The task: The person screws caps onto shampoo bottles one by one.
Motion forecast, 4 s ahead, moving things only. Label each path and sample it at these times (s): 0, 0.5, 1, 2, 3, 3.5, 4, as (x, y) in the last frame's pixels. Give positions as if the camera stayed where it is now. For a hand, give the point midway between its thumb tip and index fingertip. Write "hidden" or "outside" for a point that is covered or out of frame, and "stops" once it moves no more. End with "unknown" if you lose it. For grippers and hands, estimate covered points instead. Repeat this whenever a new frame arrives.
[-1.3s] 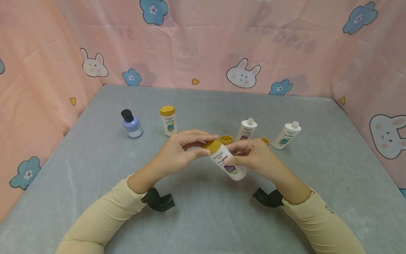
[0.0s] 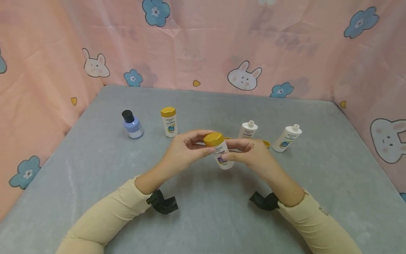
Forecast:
white shampoo bottle with purple label: (223, 155) (210, 132) (207, 128) (206, 129) (209, 125) stops
gold bottle cap: (214, 139) (207, 116) (206, 113) (207, 117) stops
left hand: (221, 142) (213, 119) (212, 116) (212, 119) (240, 135) (238, 139) (236, 142)
right hand: (227, 148) (230, 143) (230, 145) (257, 120) (258, 120) (254, 127) (252, 131)

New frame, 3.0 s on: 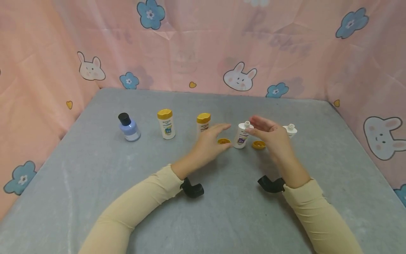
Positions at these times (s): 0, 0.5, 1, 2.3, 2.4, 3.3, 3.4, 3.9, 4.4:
white shampoo bottle with purple label: (242, 135) (242, 135) (242, 135) (233, 142) (231, 144) (232, 152) (232, 153) (231, 155) (231, 160)
gold bottle cap: (224, 142) (224, 142) (224, 143) (213, 134) (210, 134) (207, 136) (207, 137) (207, 137) (210, 144)
left hand: (237, 135) (235, 139) (233, 142) (220, 136) (218, 136) (214, 137) (214, 138) (214, 135) (217, 143)
right hand: (254, 121) (250, 127) (248, 131) (238, 138) (236, 140) (233, 147) (233, 147) (231, 151) (229, 156)

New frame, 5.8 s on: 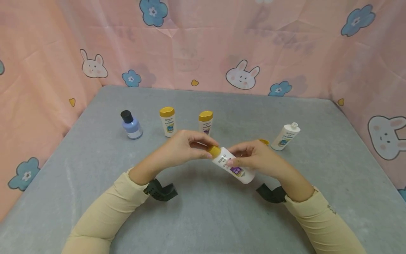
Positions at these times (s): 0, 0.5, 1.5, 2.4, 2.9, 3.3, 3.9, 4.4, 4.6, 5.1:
left hand: (220, 151) (218, 139) (222, 146) stops

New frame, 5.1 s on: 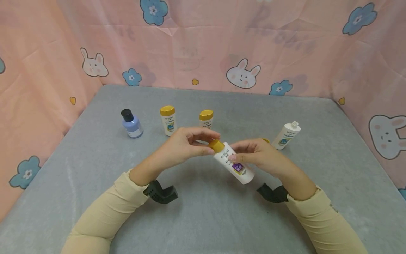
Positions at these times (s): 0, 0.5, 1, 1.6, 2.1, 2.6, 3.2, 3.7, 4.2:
left hand: (222, 144) (221, 141) (223, 143) (224, 144) (221, 136) (221, 143) stops

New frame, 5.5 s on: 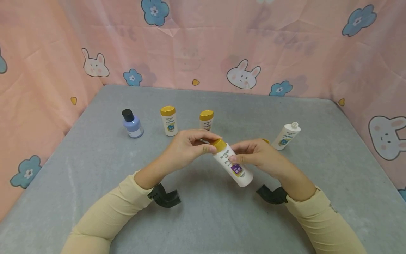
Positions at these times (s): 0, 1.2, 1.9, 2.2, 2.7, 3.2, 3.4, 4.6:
white shampoo bottle with purple label: (233, 165) (233, 156) (232, 156) (233, 156) (232, 158) (232, 153) (232, 153) (233, 158)

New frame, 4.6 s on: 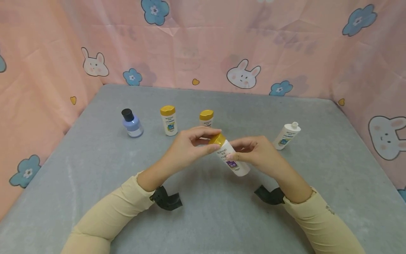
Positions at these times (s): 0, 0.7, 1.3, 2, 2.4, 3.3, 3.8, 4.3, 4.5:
white shampoo bottle with purple label: (233, 158) (234, 159) (235, 160) (233, 159) (234, 160) (234, 161) (233, 153) (234, 145) (238, 140)
gold bottle cap: (218, 140) (218, 142) (220, 144) (219, 141) (220, 141) (221, 141) (222, 133) (228, 126) (233, 121)
left hand: (225, 140) (225, 142) (225, 143) (225, 141) (225, 141) (226, 142) (225, 139) (233, 131) (237, 126)
right hand: (230, 152) (231, 153) (232, 153) (232, 152) (232, 152) (234, 153) (235, 144) (238, 135) (243, 129)

